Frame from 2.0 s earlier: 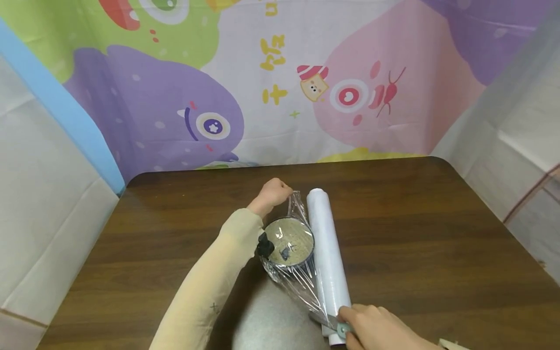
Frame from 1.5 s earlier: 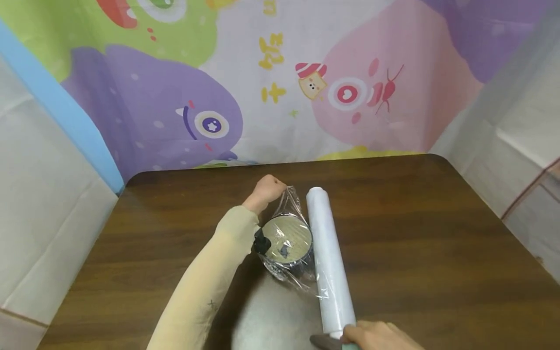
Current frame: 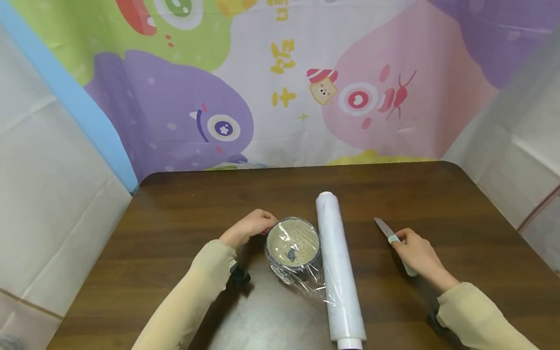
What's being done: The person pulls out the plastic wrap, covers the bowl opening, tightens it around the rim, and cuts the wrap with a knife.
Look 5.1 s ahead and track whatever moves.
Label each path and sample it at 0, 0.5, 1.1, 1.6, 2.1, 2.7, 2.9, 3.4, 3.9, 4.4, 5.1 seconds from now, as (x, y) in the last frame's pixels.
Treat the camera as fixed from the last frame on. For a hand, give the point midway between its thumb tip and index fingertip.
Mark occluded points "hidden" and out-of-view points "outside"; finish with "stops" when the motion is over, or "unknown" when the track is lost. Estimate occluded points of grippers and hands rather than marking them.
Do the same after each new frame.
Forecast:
round ceramic bowl with dark rim: (292, 247) (292, 247) (292, 247) (292, 247) (291, 250) (284, 252) (286, 253) (287, 256) (287, 256) (289, 256) (293, 263)
white roll of plastic wrap: (338, 263) (338, 263) (338, 263) (338, 263) (338, 263) (338, 263) (338, 263) (335, 250) (341, 255) (347, 264) (347, 264)
left hand: (276, 223) (273, 225) (271, 201) (302, 208) (298, 217) (278, 220) (274, 221) (267, 228) stops
right hand: (386, 233) (386, 241) (361, 236) (315, 235) (311, 236) (304, 240) (304, 239) (306, 238) (302, 241) (297, 239) (307, 228)

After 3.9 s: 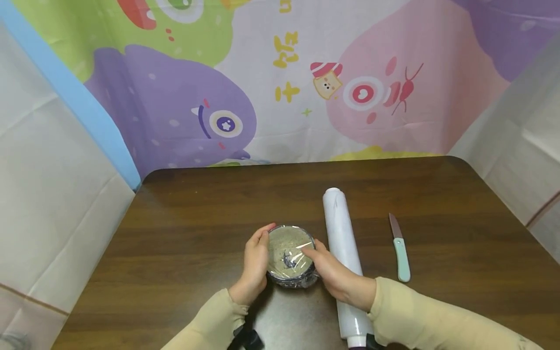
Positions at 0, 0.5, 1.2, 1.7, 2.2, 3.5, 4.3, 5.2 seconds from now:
folding knife with mint green handle: (400, 247) (400, 247) (400, 247) (400, 247) (400, 247) (403, 247) (377, 237) (351, 245)
round ceramic bowl with dark rim: (291, 255) (293, 254) (300, 271) stops
sheet of clear plastic wrap: (291, 253) (293, 252) (303, 273) stops
white roll of plastic wrap: (345, 253) (351, 263) stops
left hand: (269, 226) (271, 228) (270, 225) (288, 209) (322, 213) (341, 227) (341, 209) (328, 224)
right hand: (306, 239) (301, 237) (311, 225) (338, 222) (367, 224) (391, 239) (359, 227) (338, 230)

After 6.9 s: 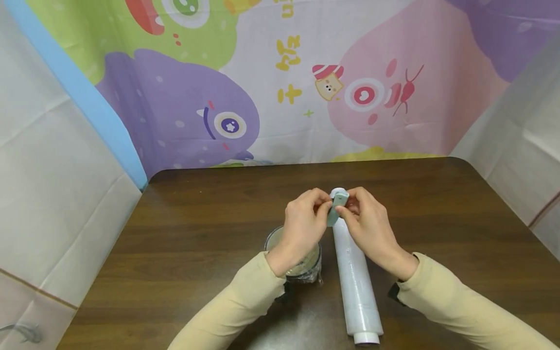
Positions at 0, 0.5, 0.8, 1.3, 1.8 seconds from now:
folding knife with mint green handle: (338, 206) (337, 210) (359, 192) (389, 209) (395, 225)
left hand: (325, 200) (325, 202) (312, 203) (291, 214) (287, 215)
right hand: (334, 203) (336, 203) (352, 193) (379, 208) (385, 225)

